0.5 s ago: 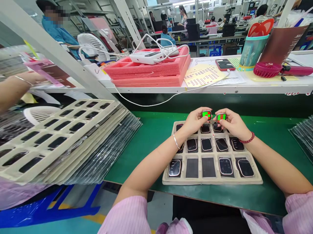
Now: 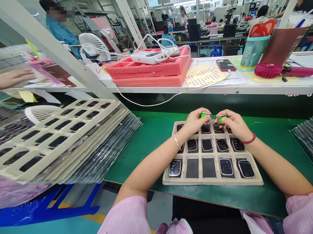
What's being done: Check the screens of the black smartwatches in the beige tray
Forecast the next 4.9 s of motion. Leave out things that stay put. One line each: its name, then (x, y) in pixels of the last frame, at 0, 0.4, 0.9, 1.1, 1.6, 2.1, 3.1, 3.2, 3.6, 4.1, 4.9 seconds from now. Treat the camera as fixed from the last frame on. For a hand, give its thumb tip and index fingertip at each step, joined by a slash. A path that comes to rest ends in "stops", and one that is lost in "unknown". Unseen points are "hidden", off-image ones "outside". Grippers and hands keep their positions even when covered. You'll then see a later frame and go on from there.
black smartwatch: (206, 116) (206, 116) (207, 116) (207, 116) (207, 114) (206, 114) (206, 114) (206, 113) (205, 110) (208, 115) (209, 116)
black smartwatch: (223, 119) (223, 119) (223, 117) (223, 117) (220, 117) (219, 117) (220, 115) (221, 115) (227, 109) (223, 116) (222, 117)
left hand: (210, 117)/(211, 115) (209, 119)/(212, 113) (208, 122)/(212, 111) (209, 121)/(213, 111) (207, 121)/(212, 107) (209, 121)/(212, 108) (210, 123)/(209, 107) (211, 122)/(209, 107) (199, 105)/(211, 114) (210, 122)/(213, 111) (210, 121)/(214, 112)
right hand: (219, 119)/(217, 118) (219, 119)/(217, 117) (219, 123)/(217, 113) (219, 123)/(217, 114) (219, 122)/(215, 112) (219, 124)/(215, 113) (217, 124)/(216, 108) (217, 123)/(217, 108) (232, 105)/(219, 112) (218, 121)/(217, 112) (218, 121)/(216, 115)

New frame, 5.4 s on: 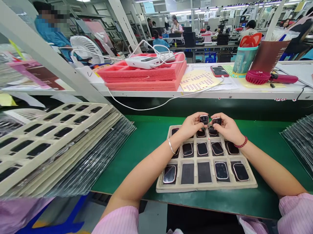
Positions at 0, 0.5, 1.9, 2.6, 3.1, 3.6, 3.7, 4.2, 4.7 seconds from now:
black smartwatch: (204, 120) (204, 120) (203, 121) (242, 205) (212, 105) (210, 123) (210, 122) (209, 122) (206, 118)
black smartwatch: (217, 122) (216, 122) (215, 123) (215, 121) (244, 123) (242, 127) (249, 142) (263, 185) (223, 119)
right hand: (213, 125)/(211, 119) (213, 126)/(210, 120) (214, 128)/(210, 121) (214, 120)/(210, 116) (254, 121)/(239, 115) (254, 117)/(231, 119) (265, 135)/(231, 134) (303, 230)/(234, 185) (221, 123)/(216, 112)

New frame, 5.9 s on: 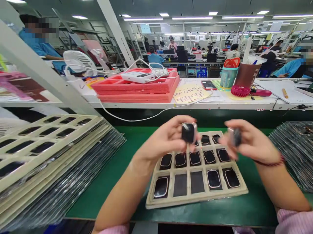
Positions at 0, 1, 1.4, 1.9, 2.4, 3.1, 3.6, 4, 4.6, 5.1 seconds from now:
black smartwatch: hidden (192, 132) (196, 130) (196, 133) (195, 134) (194, 130) (193, 133) (181, 187) stops
black smartwatch: hidden (206, 134) (204, 132) (204, 135) (203, 136) (205, 132) (206, 134) (197, 182) stops
black smartwatch: (214, 179) (214, 179) (214, 179) (214, 179) (214, 179) (214, 179) (214, 179) (216, 179) (220, 180) (198, 135)
black smartwatch: (232, 178) (232, 178) (232, 178) (232, 178) (232, 178) (232, 178) (232, 178) (235, 178) (240, 177) (210, 132)

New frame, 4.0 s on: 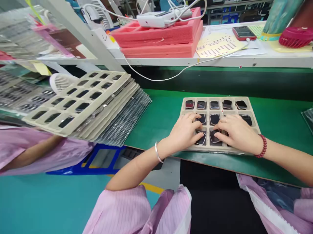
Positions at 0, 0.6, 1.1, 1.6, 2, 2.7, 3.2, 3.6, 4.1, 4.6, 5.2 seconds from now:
black smartwatch: (235, 138) (239, 138) (221, 97) (218, 92) (221, 94) (218, 94) (220, 95) (220, 97) (220, 97) (221, 98) (218, 94)
black smartwatch: (255, 140) (263, 138) (235, 95) (232, 91) (232, 94) stops
left hand: (202, 133)/(201, 132) (241, 136)/(244, 132) (226, 94)/(228, 95) (221, 95)/(222, 86) (227, 93)/(222, 84) (220, 98)/(223, 90) (222, 100)/(225, 92) (222, 98)/(225, 94) (223, 98)/(226, 95) (224, 96)/(226, 95) (218, 100)/(223, 92)
right hand: (217, 133)/(217, 133) (256, 136)/(262, 135) (233, 89)/(229, 92) (232, 95)/(229, 85) (230, 97)/(228, 89) (232, 98)/(228, 89) (232, 95)/(229, 90) (229, 97)/(228, 93) (230, 98)/(228, 93) (231, 93)/(228, 94) (229, 101)/(227, 94)

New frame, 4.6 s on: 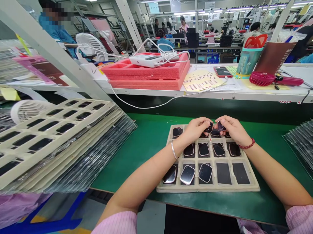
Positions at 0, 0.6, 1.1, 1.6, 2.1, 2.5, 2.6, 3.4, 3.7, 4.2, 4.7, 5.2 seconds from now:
left hand: (211, 125)/(213, 124) (206, 129)/(210, 120) (208, 122)/(210, 121) (208, 125)/(211, 118) (208, 124)/(212, 121) (208, 125)/(212, 122) (208, 125)/(212, 122) (207, 128)/(210, 119) (208, 127)/(211, 120) (206, 129)/(211, 120) (207, 129)/(212, 115) (208, 125)/(212, 117)
right hand: (217, 122)/(215, 122) (216, 129)/(214, 122) (218, 123)/(214, 121) (218, 125)/(215, 118) (218, 125)/(214, 121) (217, 126)/(213, 122) (218, 126)/(213, 122) (218, 130)/(213, 119) stops

